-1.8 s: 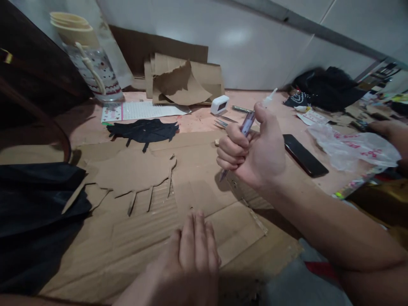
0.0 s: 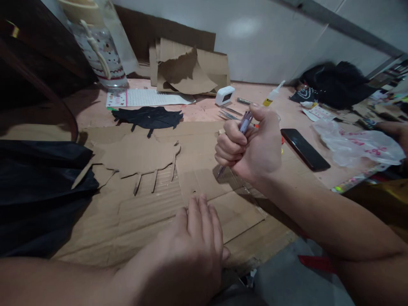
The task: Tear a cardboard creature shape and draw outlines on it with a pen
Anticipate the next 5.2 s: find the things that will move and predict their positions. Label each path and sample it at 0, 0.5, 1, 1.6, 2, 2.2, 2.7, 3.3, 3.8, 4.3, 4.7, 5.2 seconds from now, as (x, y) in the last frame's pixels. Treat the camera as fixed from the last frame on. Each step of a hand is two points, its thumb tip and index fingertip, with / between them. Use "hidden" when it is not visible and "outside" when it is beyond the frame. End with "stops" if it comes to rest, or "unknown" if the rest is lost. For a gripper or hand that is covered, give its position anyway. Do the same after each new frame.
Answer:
purple mechanical pen: (238, 137) (241, 136) (239, 138) (238, 137) (238, 137) (238, 138) (237, 138) (238, 134) (220, 144) (236, 140) (233, 155) (232, 151)
left hand: (225, 245)/(212, 208) (225, 244)/(213, 206) (225, 243)/(213, 206) (225, 244)/(213, 207) (224, 243)/(213, 206) (225, 243)/(213, 205) (225, 243)/(213, 203) (222, 243)/(212, 208) (203, 238)/(217, 213) (208, 224)/(206, 198) (211, 217)/(203, 195) (214, 217)/(207, 196)
right hand: (256, 87)/(250, 138) (257, 87)/(253, 138) (261, 85)/(251, 140) (264, 83)/(249, 141) (255, 88)/(249, 142) (259, 87)/(250, 142) (260, 85)/(250, 143) (251, 86)/(242, 143) (205, 144)/(198, 146) (220, 137)/(201, 132) (192, 160)/(205, 156) (191, 155)/(208, 156)

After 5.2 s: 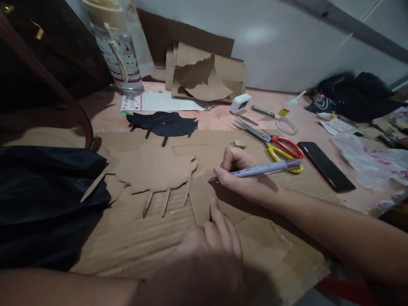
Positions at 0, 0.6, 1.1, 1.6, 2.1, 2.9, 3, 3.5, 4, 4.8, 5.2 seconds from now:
purple mechanical pen: (256, 171) (257, 171) (257, 168) (255, 170) (257, 169) (264, 163) (267, 159) (266, 166) (265, 166) (267, 162) (269, 160)
left hand: (231, 242)/(224, 216) (233, 243)/(222, 215) (233, 241)/(223, 214) (234, 242)/(223, 215) (230, 243)/(222, 215) (231, 242)/(223, 215) (230, 242)/(223, 215) (226, 241)/(222, 215) (228, 243)/(223, 215) (224, 242)/(224, 216) (221, 241)/(220, 217)
right hand: (210, 170)/(228, 173) (209, 172)/(227, 175) (211, 171)/(228, 172) (210, 174)/(227, 175) (215, 168)/(230, 171) (222, 168)/(237, 170) (225, 164)/(239, 168) (218, 169)/(234, 169) (219, 170)/(236, 172) (225, 165)/(239, 168) (229, 165)/(241, 167)

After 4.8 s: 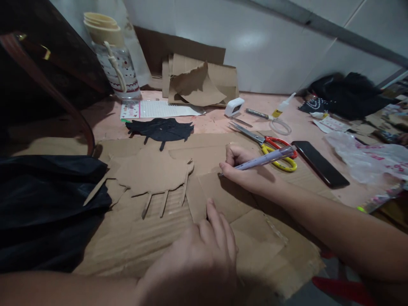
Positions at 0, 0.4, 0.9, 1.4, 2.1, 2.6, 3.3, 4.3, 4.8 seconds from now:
purple mechanical pen: (258, 161) (260, 159) (258, 157) (259, 157) (256, 156) (251, 172) (248, 171) (259, 158) (254, 163)
right hand: (220, 166)/(233, 168) (224, 165)/(234, 167) (227, 169)/(235, 168) (226, 167)/(237, 168) (229, 171)/(239, 169) (211, 176)/(214, 175) (211, 178)/(219, 179) (220, 164)/(231, 164) (217, 170)/(228, 171)

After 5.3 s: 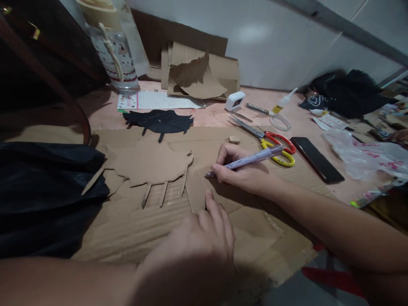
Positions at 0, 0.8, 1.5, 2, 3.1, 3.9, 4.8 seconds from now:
purple mechanical pen: (246, 161) (251, 157) (289, 124) (240, 137) (234, 195) (223, 198) (225, 203)
small beige eraser: (234, 139) (234, 139) (234, 139) (231, 138) (216, 179) (207, 176) (206, 183)
left hand: (223, 232)/(217, 204) (218, 228)/(217, 205) (223, 229)/(219, 206) (226, 234)/(222, 205) (222, 224)/(216, 206) (220, 230)/(219, 206) (218, 233)/(219, 208)
right hand: (211, 168)/(221, 168) (219, 171)/(230, 170) (254, 121)/(249, 135) (242, 137)/(228, 133) (227, 186)/(221, 187) (217, 184)/(215, 186) (213, 190)/(211, 189)

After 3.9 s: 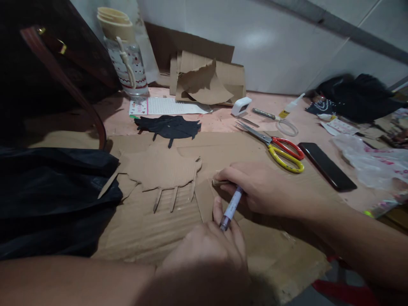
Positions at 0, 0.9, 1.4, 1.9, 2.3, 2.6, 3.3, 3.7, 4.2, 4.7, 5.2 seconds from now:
purple mechanical pen: (233, 205) (235, 210) (231, 202) (243, 198) (259, 140) (261, 187) (243, 192) (253, 149) (270, 159) (265, 179) (259, 166)
small beige eraser: (216, 182) (215, 189) (214, 180) (226, 183) (245, 150) (234, 184) (223, 184) (241, 152) (243, 152) (245, 151) (248, 150)
left hand: (230, 237)/(229, 213) (228, 241)/(229, 215) (223, 238)/(228, 212) (219, 236)/(227, 215) (224, 235)/(225, 213) (227, 234)/(225, 213) (224, 235)/(227, 214) (226, 239)/(226, 213) (230, 237)/(226, 213) stops
right hand: (227, 190)/(225, 192) (223, 196)/(221, 195) (228, 188)/(224, 188) (238, 189)/(230, 189) (249, 145)/(245, 142) (243, 185)/(233, 181) (237, 187)/(227, 185) (245, 149)/(241, 143) (253, 142)/(216, 151) (225, 180)/(225, 172) (219, 176)/(227, 177)

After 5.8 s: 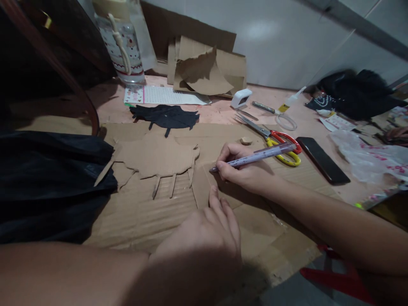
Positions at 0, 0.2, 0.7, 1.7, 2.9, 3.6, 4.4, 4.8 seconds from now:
purple mechanical pen: (254, 157) (253, 158) (255, 158) (254, 160) (278, 154) (253, 161) (259, 157) (261, 153)
right hand: (214, 165)/(222, 167) (215, 168)/(222, 169) (214, 168)/(221, 170) (217, 172)/(223, 172) (232, 158)/(239, 153) (217, 173)/(226, 171) (225, 174)/(234, 173) (233, 172)/(240, 170)

